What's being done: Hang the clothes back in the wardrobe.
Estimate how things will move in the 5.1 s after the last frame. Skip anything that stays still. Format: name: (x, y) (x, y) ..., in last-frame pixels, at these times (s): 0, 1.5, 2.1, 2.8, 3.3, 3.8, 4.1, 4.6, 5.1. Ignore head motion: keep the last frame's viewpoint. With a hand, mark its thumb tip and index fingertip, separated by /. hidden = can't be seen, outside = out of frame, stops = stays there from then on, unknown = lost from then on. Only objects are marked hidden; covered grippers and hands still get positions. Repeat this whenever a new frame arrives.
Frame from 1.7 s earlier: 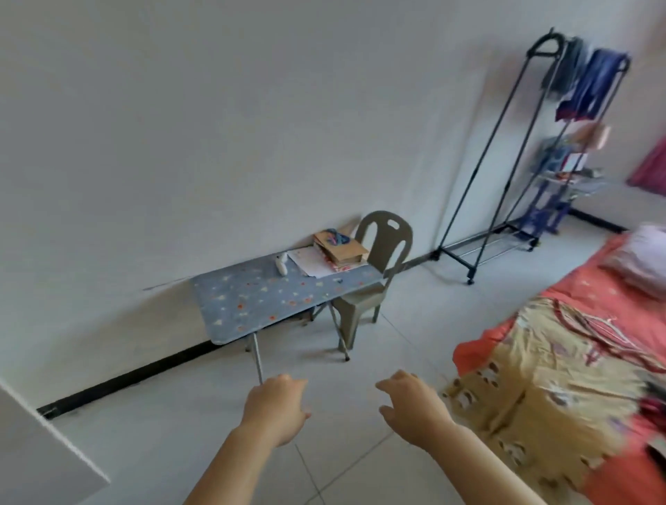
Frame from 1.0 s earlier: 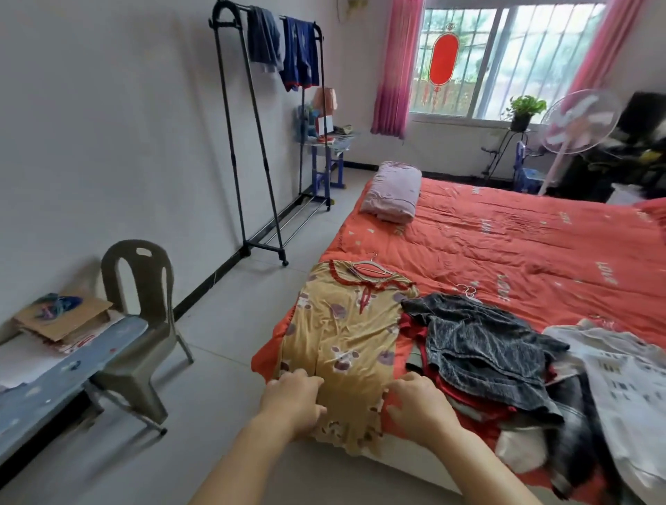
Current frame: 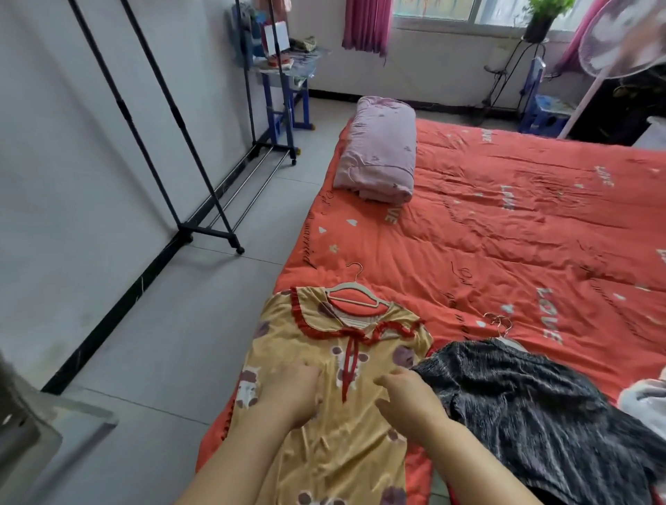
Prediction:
yellow nightdress with red trim on a hanger: (338, 427) (304, 386) outside hidden hidden hidden hidden hidden hidden
left hand: (314, 389)/(319, 375) (263, 308)/(266, 282) outside unknown
right hand: (378, 394)/(375, 379) (296, 304)/(286, 280) (167, 456)/(168, 366) unknown

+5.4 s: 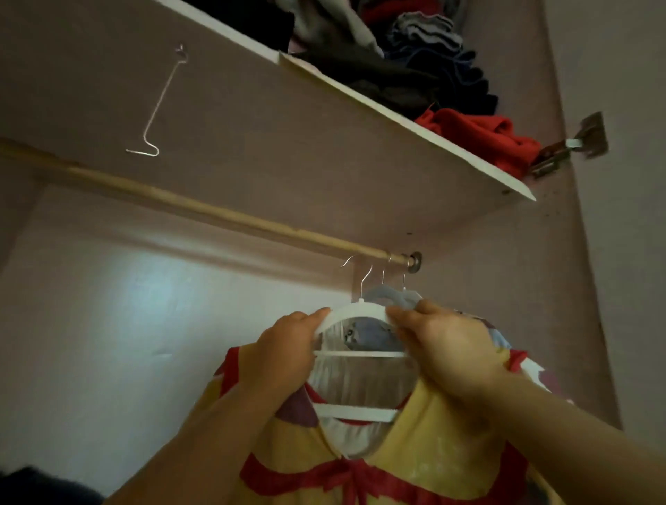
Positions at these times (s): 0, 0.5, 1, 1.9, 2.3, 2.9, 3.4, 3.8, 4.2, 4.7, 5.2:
yellow nightdress with red trim on a hanger: (375, 463) (353, 383) (347, 440) outside stops
left hand: (309, 327)/(326, 294) (322, 318)/(328, 293) (330, 371)/(335, 339) unknown
right hand: (395, 323)/(385, 306) (374, 284)/(373, 281) (366, 336)/(359, 309) unknown

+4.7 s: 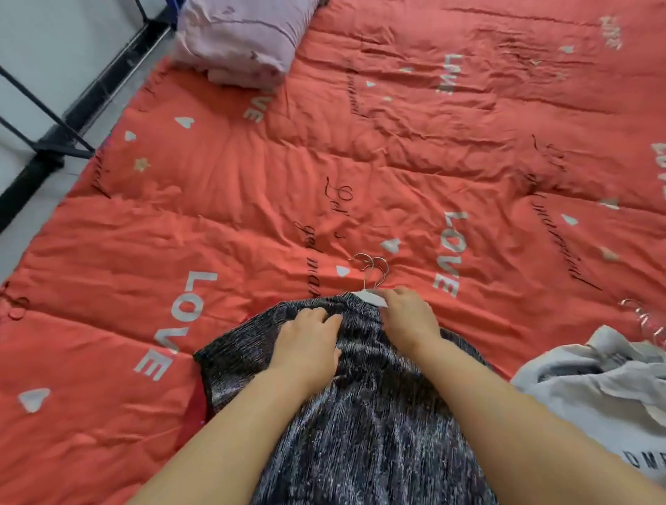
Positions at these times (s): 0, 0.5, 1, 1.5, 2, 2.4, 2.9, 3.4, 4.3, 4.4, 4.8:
dark gray sparkly top on a hanger: (364, 416) (358, 403) (282, 489) hidden hidden hidden hidden hidden hidden hidden hidden
left hand: (341, 340)/(340, 304) (339, 334)/(338, 304) (220, 317)/(212, 254) unknown
right hand: (382, 302)/(377, 284) (368, 302)/(366, 290) (250, 301)/(249, 289) unknown

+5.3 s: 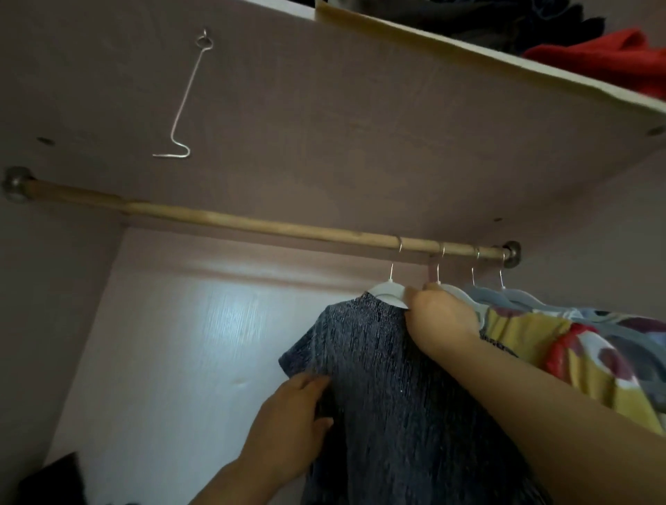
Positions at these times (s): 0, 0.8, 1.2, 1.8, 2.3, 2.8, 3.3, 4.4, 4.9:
dark gray sparkly top on a hanger: (390, 406) outside hidden hidden hidden hidden hidden hidden hidden
left hand: (338, 406)/(339, 357) outside unknown
right hand: (422, 306)/(412, 294) outside unknown

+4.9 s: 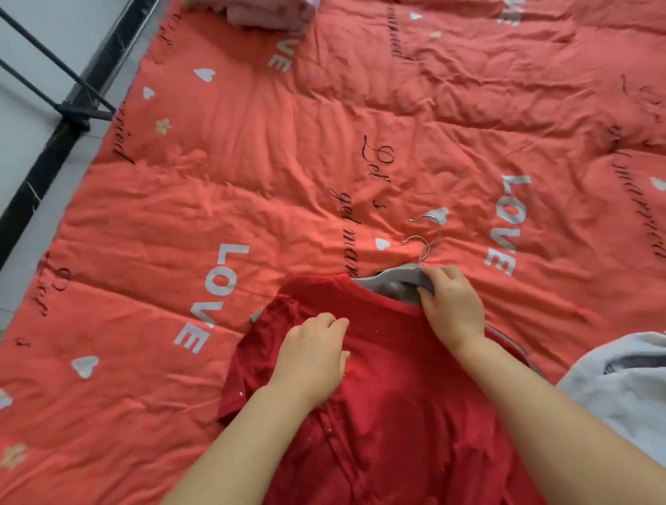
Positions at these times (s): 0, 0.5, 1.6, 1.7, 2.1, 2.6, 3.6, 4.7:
red top on a hanger: (385, 406) outside hidden hidden hidden hidden hidden hidden
left hand: (350, 341)/(348, 308) (162, 495)/(177, 383) unknown
right hand: (423, 294)/(421, 272) outside/(162, 486) unknown

